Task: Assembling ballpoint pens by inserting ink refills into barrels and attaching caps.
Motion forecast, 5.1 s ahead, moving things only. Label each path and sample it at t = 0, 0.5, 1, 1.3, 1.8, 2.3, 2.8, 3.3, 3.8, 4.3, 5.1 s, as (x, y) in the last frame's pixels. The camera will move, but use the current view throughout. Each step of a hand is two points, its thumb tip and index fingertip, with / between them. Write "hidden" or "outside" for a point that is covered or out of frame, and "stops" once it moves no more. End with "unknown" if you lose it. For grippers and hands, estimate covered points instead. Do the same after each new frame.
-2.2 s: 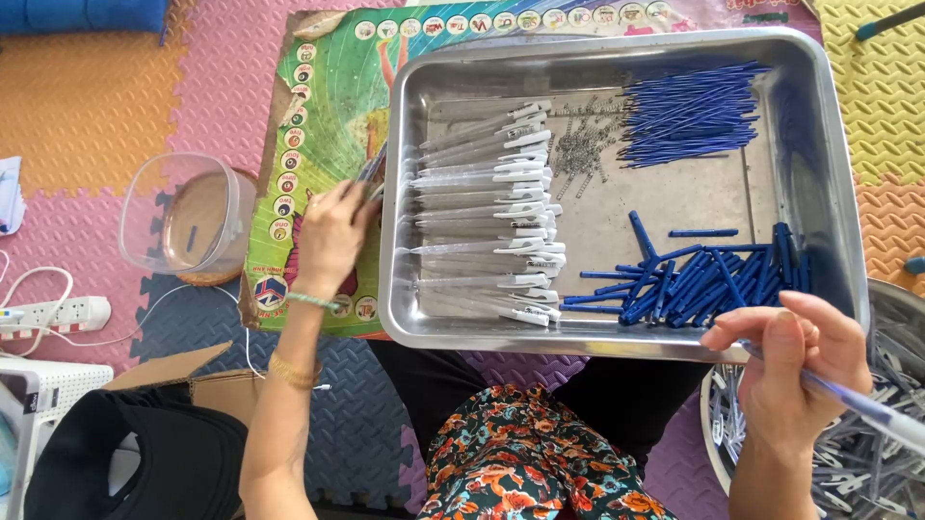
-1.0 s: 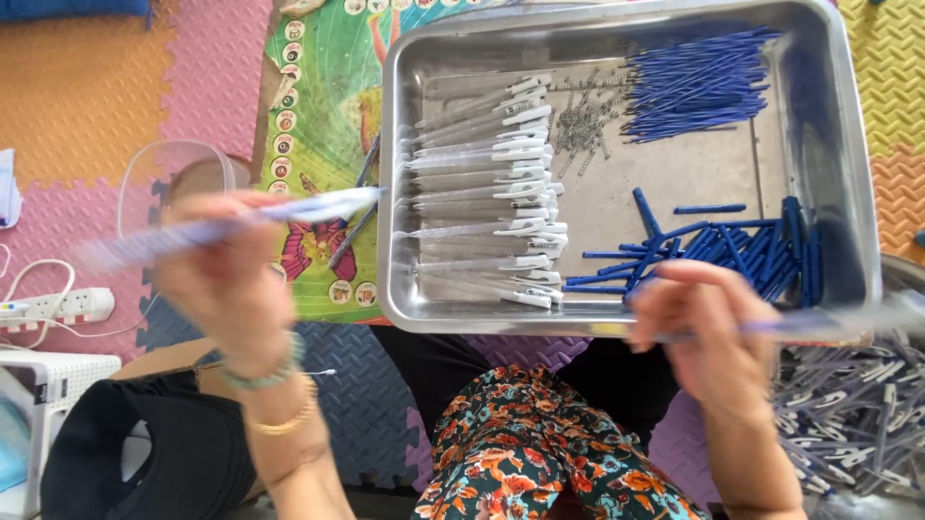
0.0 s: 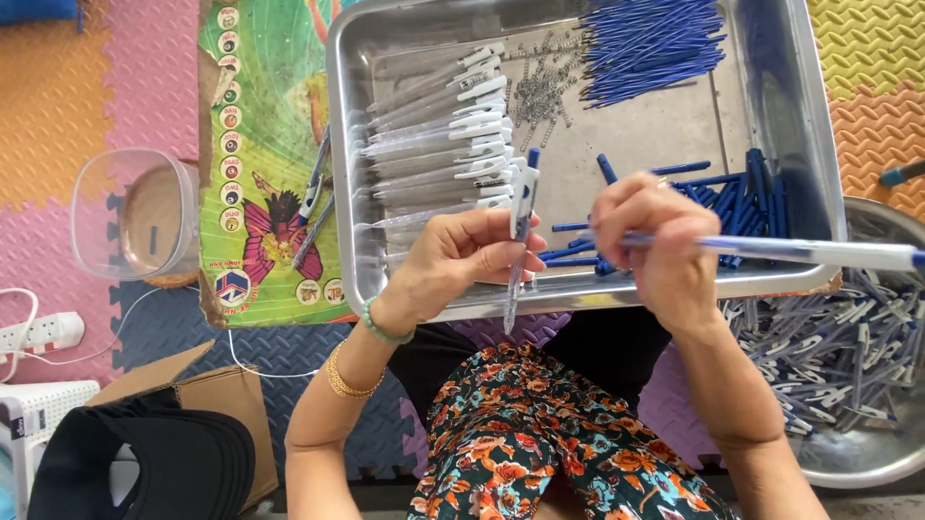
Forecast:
blue and white ballpoint pen: (773, 248) (682, 250) (693, 252) (616, 333) (640, 117) (734, 109) (668, 91) (772, 41) (719, 44) (760, 41) (795, 159)
clear pen with white clip: (522, 238) (524, 242) (528, 244) (529, 237) (534, 263) (494, 284) (501, 265) (458, 108) (532, 90) (469, 69) (435, 106)
blue pen plunger tube: (533, 159) (533, 163) (548, 161) (554, 155) (589, 189) (668, 168) hidden hidden hidden hidden hidden
thin blue ink refill: hidden hidden hidden hidden hidden (582, 169) (596, 172) (671, 56) (638, 60) hidden hidden
left hand: (518, 247)/(534, 216) (521, 252)/(531, 208) (531, 255)/(536, 210) (532, 245)/(540, 207) (536, 268)/(562, 208) (502, 283)/(545, 209) (514, 260)/(559, 197) (476, 83)/(484, 98) (561, 108)/(570, 90) (502, 75)/(510, 43) (491, 70)/(489, 69)
right hand: (706, 229)/(595, 254) (554, 238)/(569, 228) (557, 229)/(574, 230) (546, 249)/(547, 250) (584, 173)/(582, 199) (700, 142)/(690, 162) (636, 131)/(604, 124) (730, 32)/(718, 46) (677, 32)/(663, 49) (732, 36)/(718, 26) (732, 187)/(728, 156)

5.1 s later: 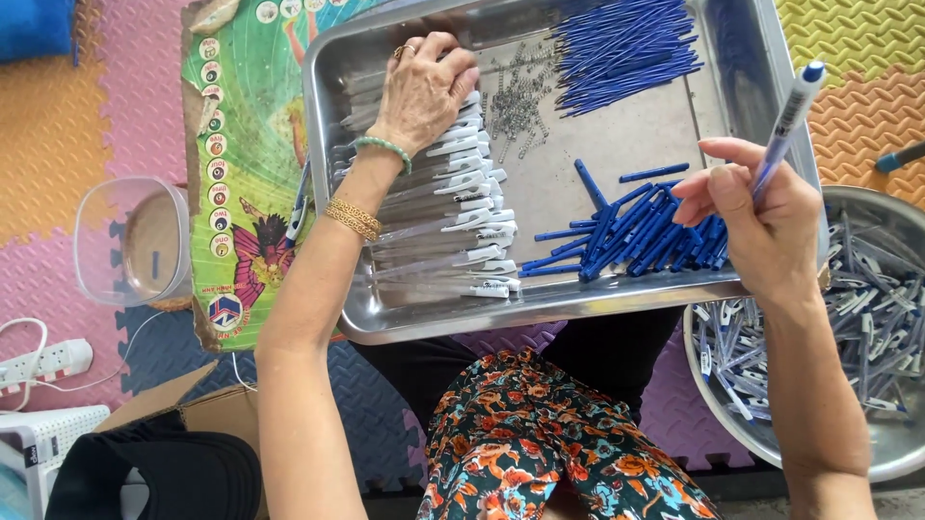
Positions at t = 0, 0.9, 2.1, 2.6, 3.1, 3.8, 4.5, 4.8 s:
blue and white ballpoint pen: (778, 144) (775, 174) (634, 154) (681, 191) (667, 234) (578, 339) (626, 125) (741, 95)
clear pen with white clip: (301, 199) (301, 199) (541, 244) (517, 244) (512, 245) (512, 247) (520, 296) (502, 318)
blue pen plunger tube: hidden hidden (603, 188) (523, 172) (516, 171) (529, 167) (572, 211) (655, 162)
left hand: (473, 68)/(471, 66) (289, 198)/(281, 166) (491, 255)/(499, 225) (516, 261)/(522, 222) (515, 261)/(520, 216) (516, 257)/(522, 218) (525, 306)/(551, 227) (507, 318)/(552, 236)
right hand: (715, 176)/(711, 145) (714, 189)/(706, 161) (589, 199)/(565, 205) (658, 205)/(579, 222) (543, 237)/(563, 228) (523, 264)/(522, 269) (583, 168)/(578, 211) (690, 111)/(680, 133)

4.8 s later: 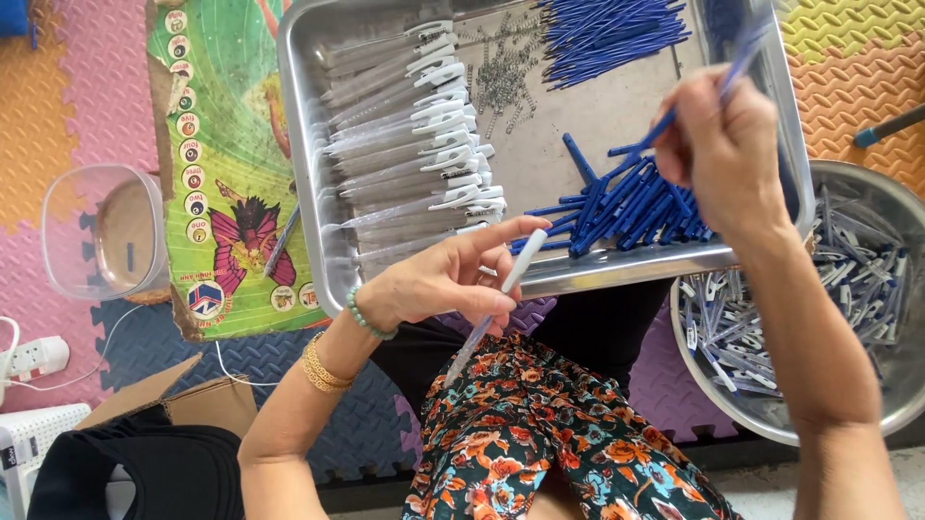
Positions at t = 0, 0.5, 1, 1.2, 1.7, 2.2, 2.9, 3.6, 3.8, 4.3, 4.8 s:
blue and white ballpoint pen: (734, 69) (655, 72) (611, 65) (633, 40) (692, 28) (739, 21) (598, 80) (842, 266) (808, 281) (769, 286) (608, 251)
clear pen with white clip: (496, 306) (504, 193) (434, 100) (406, 71) (377, 74) (380, 74) (399, 89) hidden hidden hidden hidden
clear pen with white clip: (282, 240) (282, 240) hidden hidden hidden hidden hidden (292, 212) (293, 232) (255, 252) (442, 262)
blue pen plunger tube: hidden hidden hidden hidden hidden hidden hidden hidden hidden (223, 177) (449, 174)
thin blue ink refill: hidden (576, 148) (543, 96) (541, 71) (581, 58) (631, 40) hidden hidden hidden hidden hidden
left hand: (501, 305)/(545, 220) (510, 196)/(551, 117) (460, 82)/(490, 80) (444, 42)/(466, 46) (404, 47)/(415, 47) (397, 64)/(424, 52) (381, 57)/(409, 30) (305, 218)/(297, 181) (304, 240)/(303, 206) (287, 267)/(248, 209) (455, 262)/(459, 220)
right hand: (683, 87)/(673, 111) (602, 117)/(571, 118) (564, 81)/(548, 97) (578, 66)/(571, 79) (641, 38)/(632, 52) (701, 16)/(694, 35) (609, 83)/(596, 68) (780, 230)/(746, 199) (753, 245)/(712, 213) (707, 252)/(672, 273) (489, 258)/(500, 243)

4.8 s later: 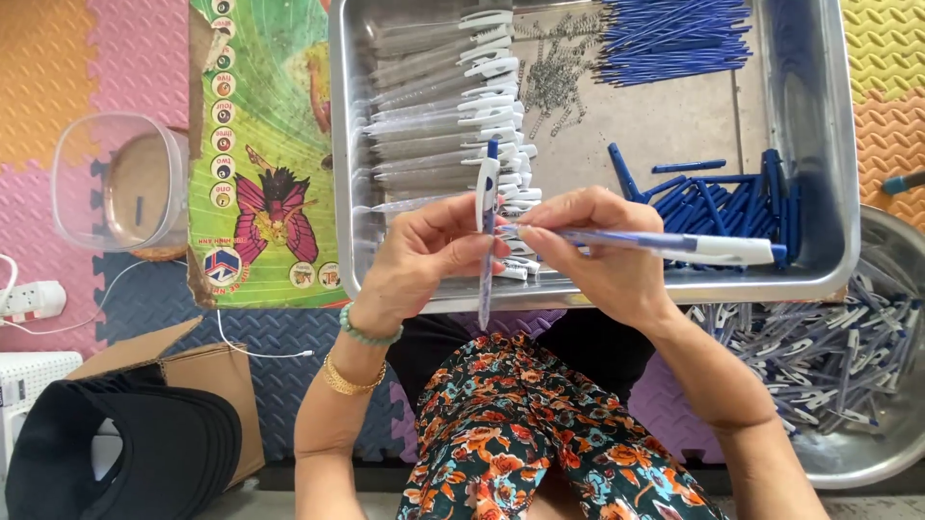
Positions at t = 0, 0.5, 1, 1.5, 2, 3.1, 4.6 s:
blue and white ballpoint pen: (650, 243) (656, 242) (576, 327) (649, 111) (769, 94) (658, 64) (653, 68)
clear pen with white clip: (487, 231) (499, 236) (512, 226) (534, 257) (520, 285) (466, 84) (432, 60)
blue pen plunger tube: (493, 147) (507, 155) (530, 137) (592, 172) (698, 146) hidden hidden
thin blue ink refill: hidden hidden hidden hidden (502, 314) (585, 110) hidden
left hand: (487, 237)/(494, 196) (506, 246)/(510, 196) (520, 231)/(524, 188) (539, 257)/(565, 194) (530, 280)/(576, 200) (495, 66)/(500, 90) (435, 61)/(458, 44)
right hand: (526, 237)/(539, 223) (529, 233)/(541, 219) (524, 239)/(523, 243) (597, 160)/(577, 180) (724, 103)/(713, 128) (623, 109)/(607, 111) (662, 84)/(665, 94)

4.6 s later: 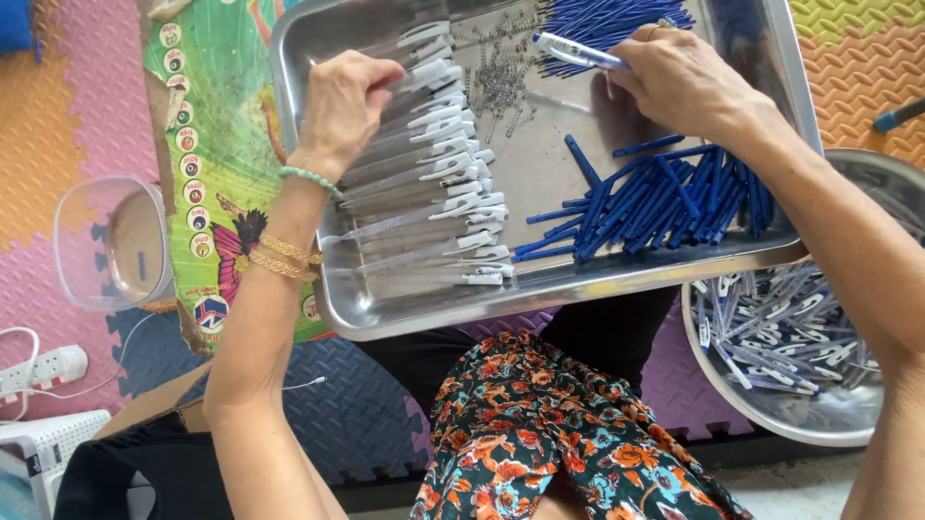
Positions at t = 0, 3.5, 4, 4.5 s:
bunch of blue and white pens: hidden (800, 260) outside (251, 180)
right hand: (616, 74)/(622, 82) (772, 253)/(818, 256) outside (269, 264)/(268, 167)

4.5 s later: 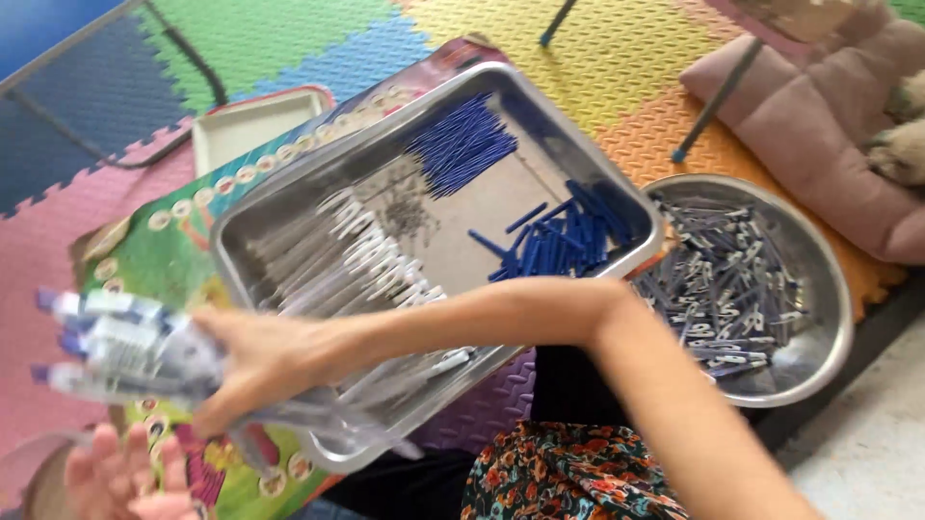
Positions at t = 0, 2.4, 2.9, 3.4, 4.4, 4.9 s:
blue and white ballpoint pen: hidden (457, 425) (469, 400) (478, 392) (529, 319) (535, 295)
bunch of blue and white pens: (195, 373) (213, 423) stops
blue and white ballpoint pen: hidden hidden hidden hidden (250, 487) (236, 458)
right hand: (219, 424)/(208, 362) (467, 449)/(463, 441) (476, 425)/(472, 420) (483, 419)/(477, 411) (531, 342)/(530, 375) (530, 326)/(518, 330)

